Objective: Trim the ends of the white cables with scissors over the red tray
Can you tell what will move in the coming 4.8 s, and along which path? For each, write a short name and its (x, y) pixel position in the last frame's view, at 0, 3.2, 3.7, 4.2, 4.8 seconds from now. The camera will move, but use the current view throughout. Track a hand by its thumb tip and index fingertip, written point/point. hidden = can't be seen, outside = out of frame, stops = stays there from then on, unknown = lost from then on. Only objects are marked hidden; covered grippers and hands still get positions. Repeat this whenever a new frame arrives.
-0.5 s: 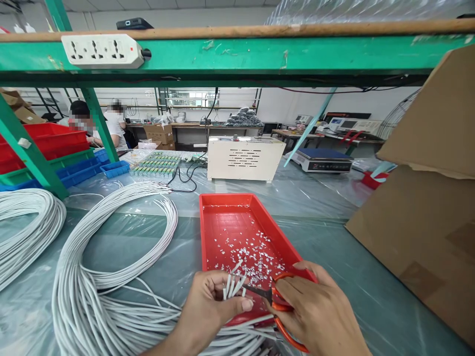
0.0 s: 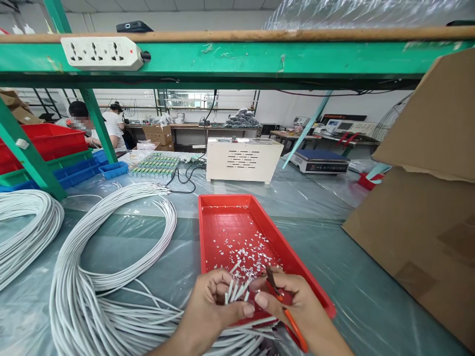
orange-handled scissors: (284, 307) hidden hidden hidden (256, 298)
bunch of white cables: (235, 294) (187, 275) (195, 269) (198, 270) (204, 271)
left hand: (258, 311)/(240, 297) (212, 280)/(208, 278) (213, 270)/(218, 264) (214, 266)/(221, 270) (221, 268)/(223, 284)

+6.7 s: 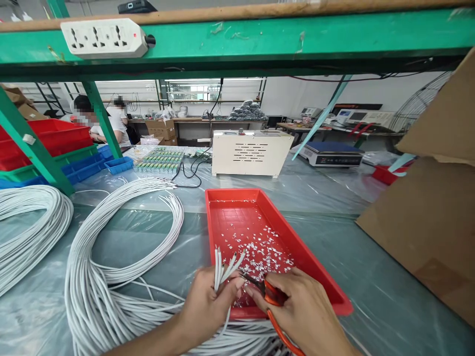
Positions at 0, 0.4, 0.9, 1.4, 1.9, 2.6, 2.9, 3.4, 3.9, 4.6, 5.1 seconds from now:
orange-handled scissors: (269, 298) (271, 301) (270, 303) (274, 299) (274, 295) (273, 293) (274, 291) (275, 287) (279, 271) (291, 313) (305, 286)
bunch of white cables: (223, 275) (225, 274) (216, 273) (216, 269) (220, 275) (228, 280) (227, 278) (230, 280) (234, 279) (242, 268) (246, 266)
left hand: (243, 278)/(243, 300) (246, 281)/(254, 304) (249, 287)/(244, 294) (243, 277)/(242, 284) (248, 283)/(252, 292) (251, 289)/(257, 295) (253, 291)/(251, 290) (253, 288)/(257, 310) (252, 287)/(257, 287) (256, 272)/(259, 274) (263, 263)/(257, 274)
right hand: (251, 286)/(280, 307) (252, 291)/(284, 309) (251, 295)/(283, 315) (253, 296)/(279, 307) (244, 291)/(244, 281) (245, 290)/(252, 288) (246, 290)/(255, 288) (248, 282)/(255, 282) (273, 265)/(283, 278) (275, 305)/(296, 321) (280, 277)/(306, 289)

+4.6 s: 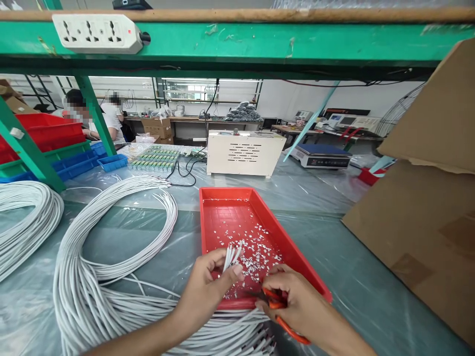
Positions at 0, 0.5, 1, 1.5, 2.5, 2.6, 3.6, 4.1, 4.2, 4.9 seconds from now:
orange-handled scissors: (275, 305) (289, 278) (278, 286) (280, 286) (280, 287) (281, 288) (280, 299) (297, 286) (292, 283) (293, 282)
bunch of white cables: (230, 262) (234, 260) (233, 261) (235, 263) (233, 263) (233, 262) (239, 277) (236, 280) (238, 281) (238, 273)
left hand: (243, 265)/(246, 267) (250, 257)/(244, 268) (252, 260)/(254, 276) (257, 265)/(259, 278) (258, 263)/(256, 282) (259, 265)/(255, 282) (257, 280)/(263, 289) (267, 286)/(268, 293) (264, 281)/(265, 289) (262, 272)/(260, 287)
right hand: (261, 298)/(279, 311) (266, 271)/(290, 282) (258, 274)/(288, 287) (261, 276)/(292, 290) (261, 276)/(292, 293) (260, 277)/(292, 294) (284, 290)/(275, 301) (274, 283)/(279, 295) (272, 278)/(274, 289) (264, 275)/(273, 288)

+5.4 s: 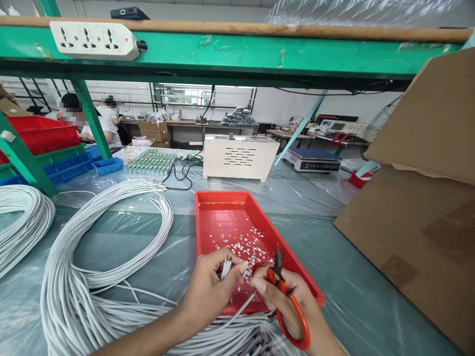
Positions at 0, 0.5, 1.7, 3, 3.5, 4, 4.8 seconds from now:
orange-handled scissors: (284, 292) (275, 269) (257, 299) (258, 303) (258, 304) (255, 303) (254, 301)
bunch of white cables: (226, 269) (226, 263) (221, 277) (202, 281) (205, 279) (211, 294) (202, 276)
left hand: (243, 262)/(243, 271) (245, 260)/(248, 266) (238, 294)/(234, 294) (231, 289)/(239, 303) (235, 290)/(232, 305) (226, 292)/(235, 300) (228, 287)/(235, 295)
right hand: (254, 279)/(260, 294) (268, 261)/(275, 276) (238, 287)/(233, 287) (241, 292)/(268, 309) (241, 294)/(269, 309) (242, 291)/(268, 313) (236, 296)/(261, 306)

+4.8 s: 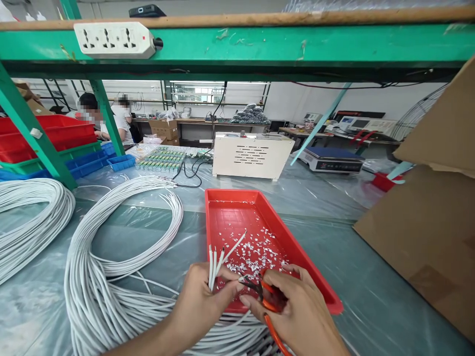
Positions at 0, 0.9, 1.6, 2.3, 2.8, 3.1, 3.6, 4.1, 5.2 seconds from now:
orange-handled scissors: (267, 301) (266, 317) (285, 312) (284, 312) (281, 313) (279, 278) (273, 305) (260, 304) (262, 304)
bunch of white cables: (215, 272) (244, 302) (233, 295) (236, 289) (232, 276) (228, 271) (232, 271) (234, 275) (235, 280)
left hand: (241, 284)/(248, 293) (245, 306)/(249, 317) (252, 310)/(261, 324) (251, 303)/(257, 326) (247, 284)/(239, 289) (244, 281)/(246, 295) (245, 283)/(247, 297) (248, 286)/(243, 304) (251, 292)/(245, 305)
right hand: (249, 295)/(275, 307) (277, 312)/(263, 328) (266, 316)/(269, 325) (256, 308)/(260, 321) (259, 304)/(262, 321) (271, 272)/(265, 269) (252, 289)/(245, 284) (266, 300)/(256, 303) (259, 295)/(250, 296)

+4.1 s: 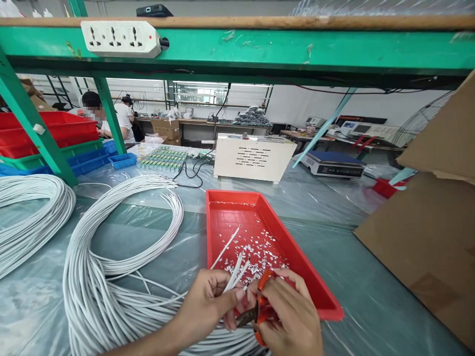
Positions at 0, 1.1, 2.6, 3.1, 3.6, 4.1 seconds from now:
orange-handled scissors: (261, 308) (263, 308) hidden hidden (276, 282) (274, 303)
bunch of white cables: (235, 277) (236, 283) hidden hidden (225, 271) (229, 273)

